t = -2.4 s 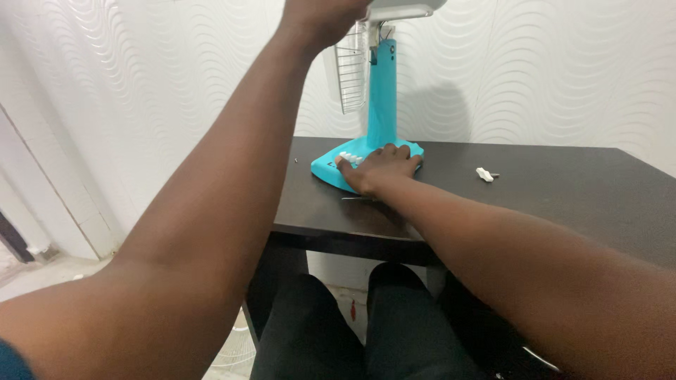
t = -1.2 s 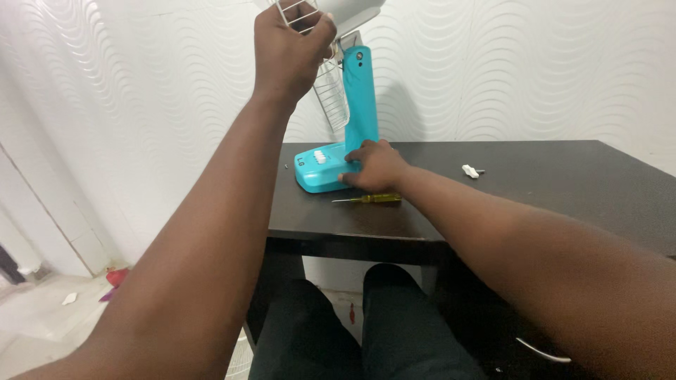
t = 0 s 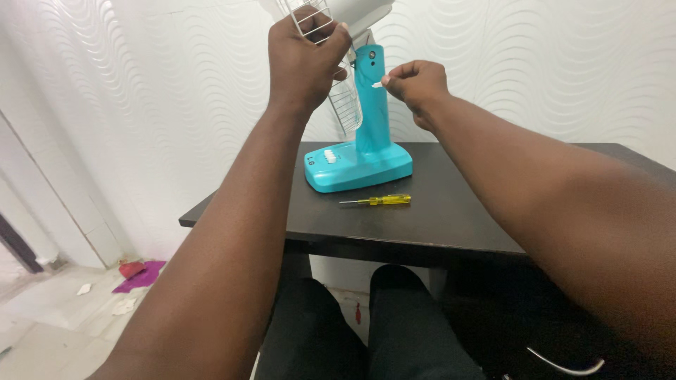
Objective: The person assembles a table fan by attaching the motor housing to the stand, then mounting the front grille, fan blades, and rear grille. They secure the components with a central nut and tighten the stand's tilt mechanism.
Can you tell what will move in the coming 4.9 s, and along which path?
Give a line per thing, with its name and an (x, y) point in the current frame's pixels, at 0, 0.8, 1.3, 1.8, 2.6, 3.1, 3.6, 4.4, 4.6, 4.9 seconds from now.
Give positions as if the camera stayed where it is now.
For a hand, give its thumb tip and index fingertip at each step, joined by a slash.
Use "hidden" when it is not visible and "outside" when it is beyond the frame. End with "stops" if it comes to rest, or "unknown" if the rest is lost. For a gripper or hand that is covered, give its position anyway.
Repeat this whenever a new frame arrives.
white wing knob screw: (382, 83) (378, 64) (371, 70) (374, 73) (384, 64) (387, 64) (385, 66) (385, 61) (381, 60) (377, 66)
left hand: (345, 25)/(336, 37) (343, 31)/(337, 36) (344, 34)/(338, 34) (350, 39)/(344, 44) (352, 40)/(347, 40) (355, 42)/(350, 41) (358, 43)/(351, 40) (357, 42)/(348, 36) (360, 44)/(348, 30) (363, 38)/(354, 25)
right hand: (387, 80)/(391, 78) (383, 63)/(385, 56) (378, 71)/(372, 59) (376, 58)/(385, 65) (373, 74)/(389, 57) (378, 64)/(392, 58) (386, 56)/(386, 77) (374, 60)/(398, 58) (376, 64)/(395, 64) (378, 56)/(390, 62)

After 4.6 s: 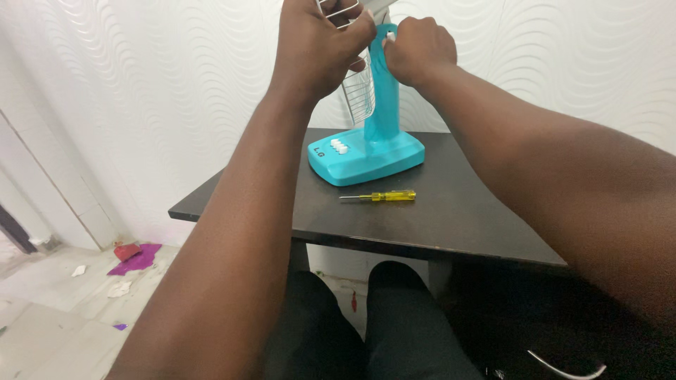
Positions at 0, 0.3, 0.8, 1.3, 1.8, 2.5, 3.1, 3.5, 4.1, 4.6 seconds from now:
white wing knob screw: (392, 39) (388, 46) (392, 40) (397, 43) (397, 44) (394, 43) (398, 44) (398, 47) (429, 49) (429, 49)
left hand: (371, 19)/(357, 4) (374, 13)/outside (378, 6)/outside (380, 11)/outside (376, 10)/(369, 2) (380, 11)/(370, 3) (381, 27)/(368, 19) (369, 19)/(364, 21) (325, 91)/(332, 100) (362, 172)/(351, 155)
right hand: (386, 44)/(405, 44) (388, 35)/(401, 42) (389, 36)/(404, 56) (405, 32)/(407, 59) (394, 63)/(391, 45) (393, 55)/(405, 51) (390, 51)/(403, 31) (389, 69)/(401, 30) (374, 150)/(389, 142) (388, 150)/(398, 148)

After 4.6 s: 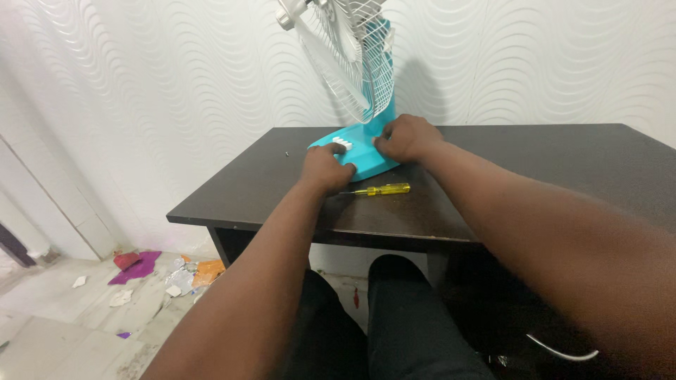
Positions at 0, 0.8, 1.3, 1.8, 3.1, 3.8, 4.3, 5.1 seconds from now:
turquoise and white table fan: (380, 98) (390, 98) (394, 96) (387, 95) (385, 96) (384, 86) stops
yellow-handled screwdriver: (378, 190) (378, 190) (378, 190) (378, 190) (313, 174) (318, 165) (297, 171) (297, 171)
left hand: (352, 167)/(341, 152) (383, 179)/(372, 154) (402, 181)/(396, 153) (410, 182)/(408, 155) (315, 161)/(310, 156) (310, 141)/(309, 136) (313, 136)/(339, 131) (310, 145)/(340, 140)
right hand: (376, 144)/(386, 142) (401, 138)/(399, 138) (413, 134)/(411, 132) (407, 141)/(408, 132) (411, 132)/(414, 130) (435, 128)/(436, 139) (475, 122)/(435, 131) (478, 130)/(439, 140)

